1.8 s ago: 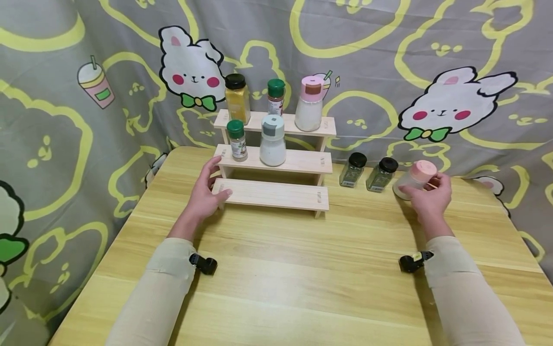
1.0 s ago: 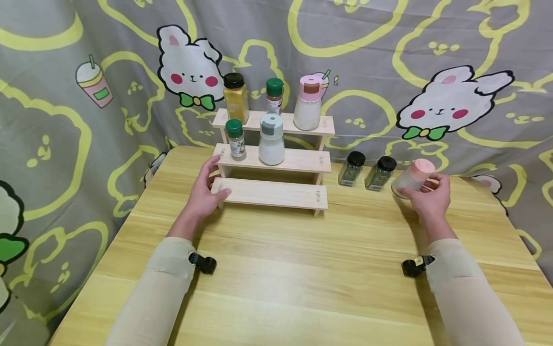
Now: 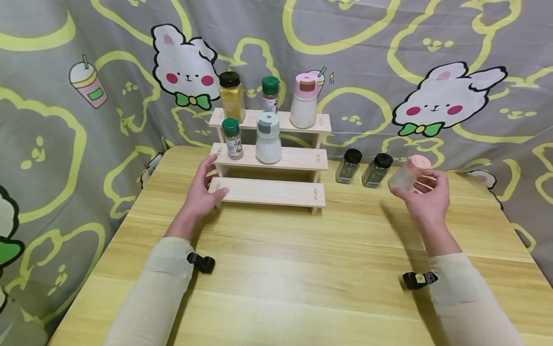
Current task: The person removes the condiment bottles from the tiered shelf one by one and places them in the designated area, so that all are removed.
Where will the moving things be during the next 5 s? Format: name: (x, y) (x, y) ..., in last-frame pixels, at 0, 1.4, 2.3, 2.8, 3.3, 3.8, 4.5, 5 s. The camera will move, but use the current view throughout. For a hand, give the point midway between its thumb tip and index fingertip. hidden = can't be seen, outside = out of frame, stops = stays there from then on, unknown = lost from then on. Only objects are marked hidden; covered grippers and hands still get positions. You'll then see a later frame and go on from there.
right hand: (409, 179) (345, 159) (303, 150) (289, 145) (276, 141) (269, 139) stops

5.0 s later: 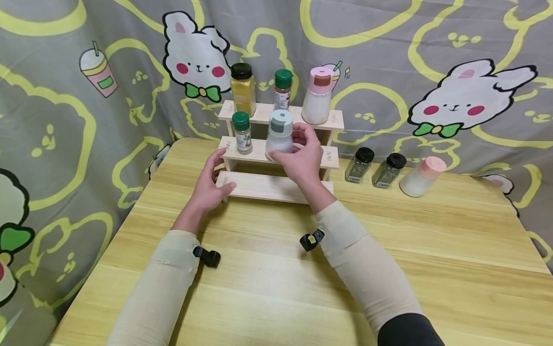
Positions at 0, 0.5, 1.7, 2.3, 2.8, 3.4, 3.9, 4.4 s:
white shaker with light blue cap: (280, 136) (292, 135) (349, 146) (364, 161) (366, 172) (362, 182) (359, 186) (358, 190)
right hand: (281, 136) (294, 138) (349, 149) (364, 161) (368, 174) (365, 183) (363, 187) (362, 191)

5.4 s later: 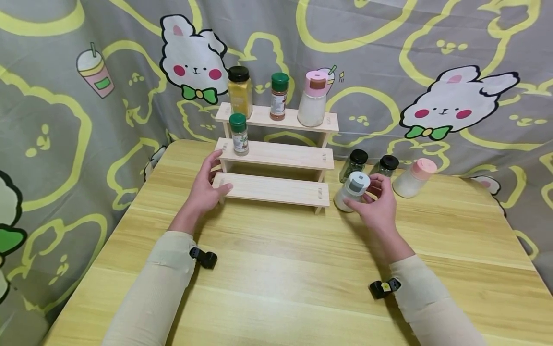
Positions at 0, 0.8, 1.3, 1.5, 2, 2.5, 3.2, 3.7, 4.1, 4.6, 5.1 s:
right hand: (359, 189) (362, 168) (350, 154) (339, 151) (299, 142) (274, 136) (251, 129) (242, 129) (240, 130) (241, 132) (248, 128)

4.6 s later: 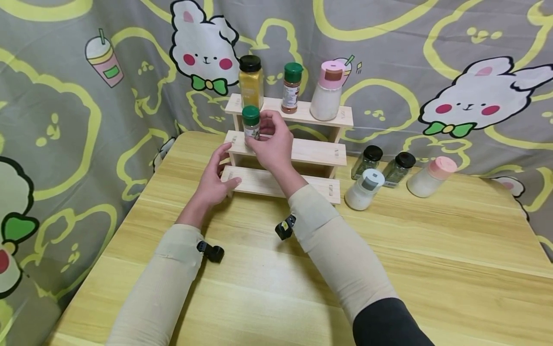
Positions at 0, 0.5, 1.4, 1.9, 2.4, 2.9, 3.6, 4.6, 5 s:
small green-capped jar of beige spice: (251, 127) (258, 124) (285, 120) (315, 122) (347, 126) (382, 131) (409, 155) (411, 183) (407, 190)
right hand: (251, 125) (259, 122) (285, 120) (317, 122) (348, 125) (385, 127) (411, 151) (415, 182) (410, 189)

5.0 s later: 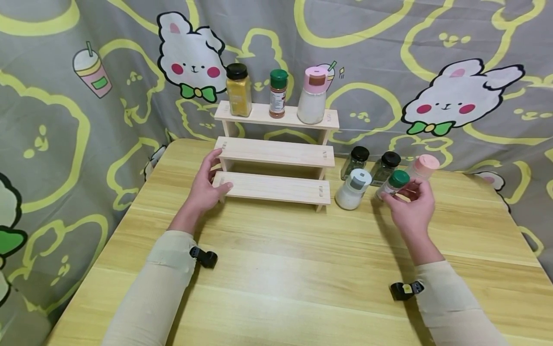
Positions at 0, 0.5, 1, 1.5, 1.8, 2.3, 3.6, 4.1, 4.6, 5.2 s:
right hand: (395, 186) (392, 191) (391, 194) (398, 184) (401, 174) (397, 148) (340, 106) (323, 96) (314, 94) (314, 95)

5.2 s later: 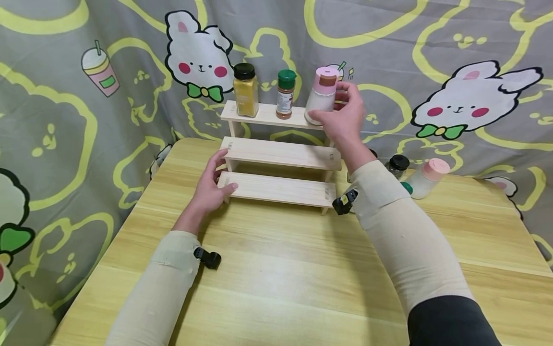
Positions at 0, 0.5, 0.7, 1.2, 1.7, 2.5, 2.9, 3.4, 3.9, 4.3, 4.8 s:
white shaker with pink cap and brown button: (322, 95) (331, 92) (336, 92) (360, 93) (386, 98) (434, 119) (451, 136) (460, 153) (459, 172) (454, 186) (446, 196)
right hand: (322, 96) (332, 93) (337, 92) (360, 95) (386, 100) (433, 123) (452, 138) (464, 155) (460, 175) (457, 188) (448, 198)

